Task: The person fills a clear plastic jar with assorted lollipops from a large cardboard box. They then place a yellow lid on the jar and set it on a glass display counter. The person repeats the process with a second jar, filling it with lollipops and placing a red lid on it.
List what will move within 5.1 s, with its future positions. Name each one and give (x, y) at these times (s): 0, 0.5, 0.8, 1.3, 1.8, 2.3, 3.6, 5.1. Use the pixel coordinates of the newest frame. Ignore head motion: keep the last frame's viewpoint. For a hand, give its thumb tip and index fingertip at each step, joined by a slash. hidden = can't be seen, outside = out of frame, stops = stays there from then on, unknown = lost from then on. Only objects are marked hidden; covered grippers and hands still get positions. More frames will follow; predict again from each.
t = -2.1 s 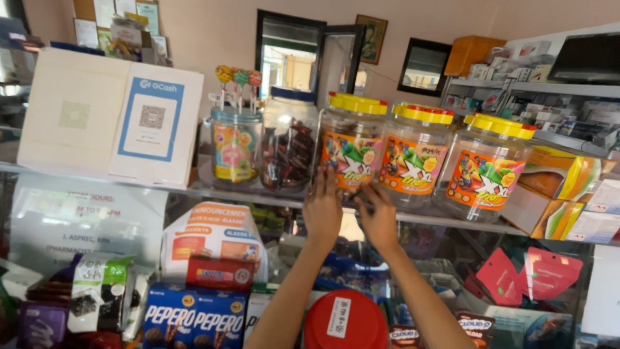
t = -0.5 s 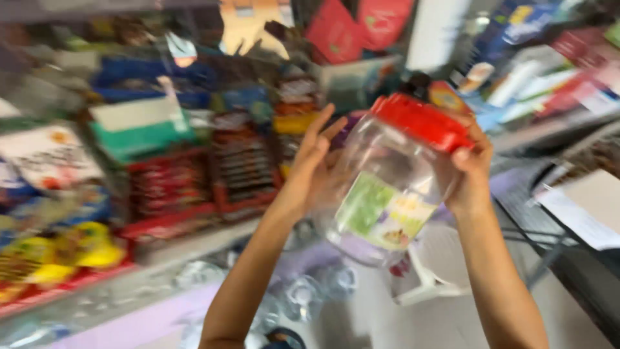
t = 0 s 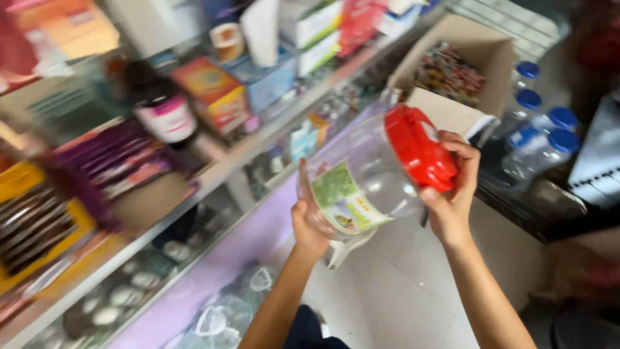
large clear jar with green label: (356, 182) (419, 140) (439, 138) (473, 98) (472, 64) (457, 54) (443, 79) (410, 103)
red lid with white sticker: (421, 148) (485, 116) (491, 113) (523, 75) (528, 28) (502, 24) (482, 58) (462, 122)
left hand: (300, 204)/(303, 162) (374, 163)/(364, 137) (405, 128)/(424, 134) (439, 98)/(437, 112) (446, 89)/(435, 81) (432, 61)/(428, 64) (418, 78)/(415, 84) (387, 96)/(396, 100)
right hand: (427, 191)/(449, 148) (470, 145)/(478, 95) (483, 145)/(485, 95) (514, 96)/(528, 51) (508, 64)/(520, 26) (483, 57)/(500, 18) (475, 86)/(480, 52) (462, 124)/(459, 116)

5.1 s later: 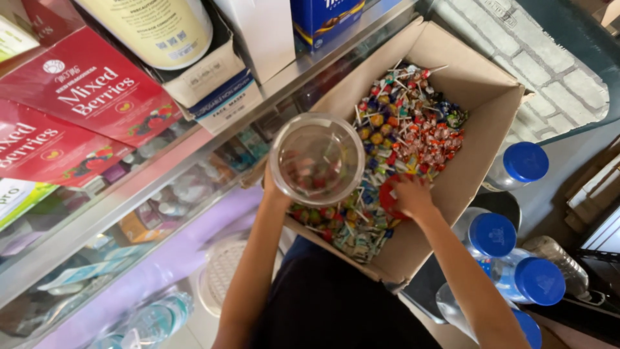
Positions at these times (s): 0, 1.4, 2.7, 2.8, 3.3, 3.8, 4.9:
large clear jar with green label: (317, 161) (355, 175) (337, 156) (337, 156) (340, 155) (355, 158) (415, 129)
red lid with white sticker: (394, 197) (391, 202) (426, 151) (419, 156) (414, 163) (420, 164) (420, 164)
left hand: (276, 150)/(296, 153) (363, 213)/(350, 186) (350, 191)/(318, 167) (350, 190)/(318, 167) (352, 190)/(323, 174) (360, 202)/(334, 183) (414, 161)/(393, 142)
right hand: (392, 202)/(393, 184) (394, 166)/(389, 148) (411, 160)/(440, 119) (407, 171)/(422, 128) (410, 179)/(415, 144) (415, 157)/(417, 162) (421, 173)/(427, 159)

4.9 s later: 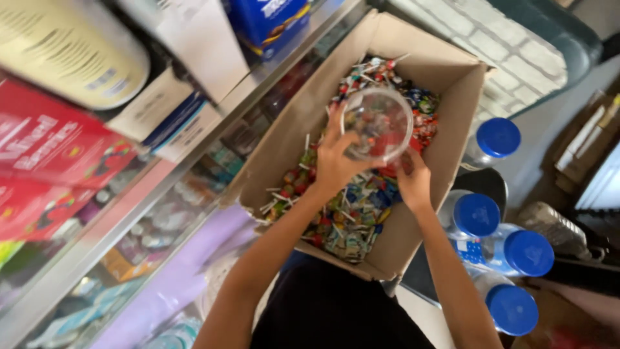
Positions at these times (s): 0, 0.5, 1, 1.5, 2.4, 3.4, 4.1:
large clear jar with green label: (375, 126) (431, 102) (434, 87) (414, 89) stops
small clear plastic jar: (452, 210) (452, 210) (452, 210) (501, 174) (326, 201) (293, 180) (312, 183)
blue plastic lid: (477, 214) (477, 214) (477, 214) (543, 189) (386, 222) (341, 190) (342, 155)
left hand: (381, 159)/(356, 143) (428, 132)/(417, 121) (410, 106)/(392, 72) (382, 147)/(383, 134) (278, 169)/(299, 153) (249, 159)/(275, 148) (267, 161)/(298, 170)
right hand: (398, 165)/(401, 150) (393, 182)/(401, 169) (464, 208)/(497, 169) (512, 204)/(563, 158) (371, 256)/(360, 223) (340, 221)/(303, 192) (360, 181)/(353, 168)

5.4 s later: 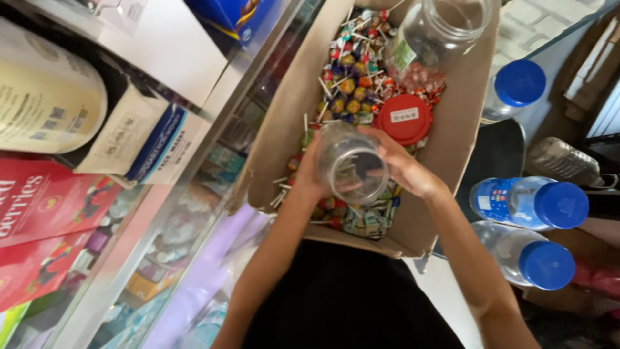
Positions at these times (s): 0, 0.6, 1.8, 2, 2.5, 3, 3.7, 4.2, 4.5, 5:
handful of pale and green wrapped candies: hidden hidden hidden hidden (399, 204) (423, 193) (407, 177) (391, 178) (379, 177) hidden
left hand: (316, 130)/(347, 135) (303, 135)/(336, 141) (303, 139)/(330, 147) (302, 139)/(331, 146) (302, 135)/(331, 142) (306, 134)/(338, 140) (304, 134)/(332, 140) (306, 135)/(336, 138) (308, 133)/(340, 135) (311, 134)/(339, 142)
right hand: (383, 148)/(363, 129) (391, 223)/(371, 211) (366, 237)/(354, 208) (378, 238)/(373, 228) (392, 219)/(389, 205) (424, 187)/(415, 186) (414, 176)/(414, 167) (387, 167)/(407, 166) (364, 168)/(377, 169) (400, 184)/(401, 178)

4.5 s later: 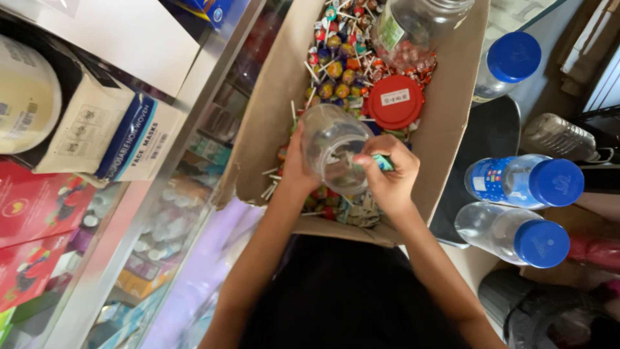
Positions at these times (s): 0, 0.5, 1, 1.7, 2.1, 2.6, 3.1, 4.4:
few cream wrapped candies: hidden hidden hidden hidden hidden (389, 166) (384, 142) (334, 153)
right hand: (357, 153)/(371, 153) (397, 167)/(398, 160) (390, 173)/(381, 165) (368, 209)/(346, 188) (378, 196)/(365, 182) (393, 173)/(388, 170) (371, 166)/(367, 133) (358, 225)/(353, 207)

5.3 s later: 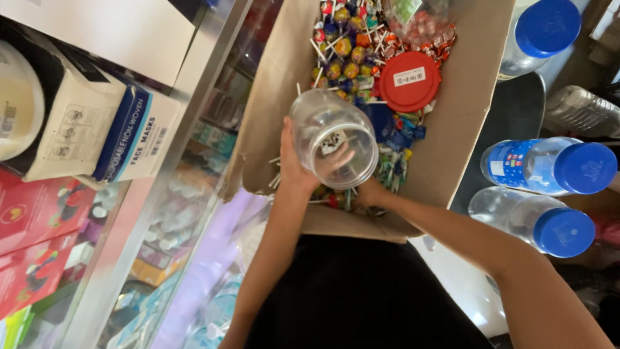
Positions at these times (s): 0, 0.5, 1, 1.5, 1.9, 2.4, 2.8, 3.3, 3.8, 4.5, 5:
small clear plastic jar: (333, 139) (335, 136) (338, 127) (333, 130) (335, 126) (340, 130) (343, 132) (338, 129) (327, 122) (331, 124) (325, 119)
handful of white wrapped candies: hidden (386, 184) (424, 158) (345, 147) (359, 139) (367, 128) (340, 141) (340, 141) (323, 126) (329, 133) (325, 130)
left hand: (284, 121)/(321, 117) (285, 118)/(322, 114) (288, 110)/(323, 108) (287, 112)/(328, 104) (292, 114)/(332, 106) (296, 112)/(339, 104) (299, 113)/(339, 106) (301, 118)/(337, 116) (290, 122)/(323, 114) (286, 115)/(324, 107) (277, 116)/(314, 107)
right hand: (349, 207)/(337, 174) (387, 188)/(372, 174) (430, 153)/(409, 154) (356, 160)/(348, 139) (357, 144)/(372, 129) (379, 89)/(386, 98) (406, 75)/(386, 97) (410, 83)/(359, 97) (414, 88)/(406, 89) (366, 208)/(361, 194) (372, 182)/(378, 178)

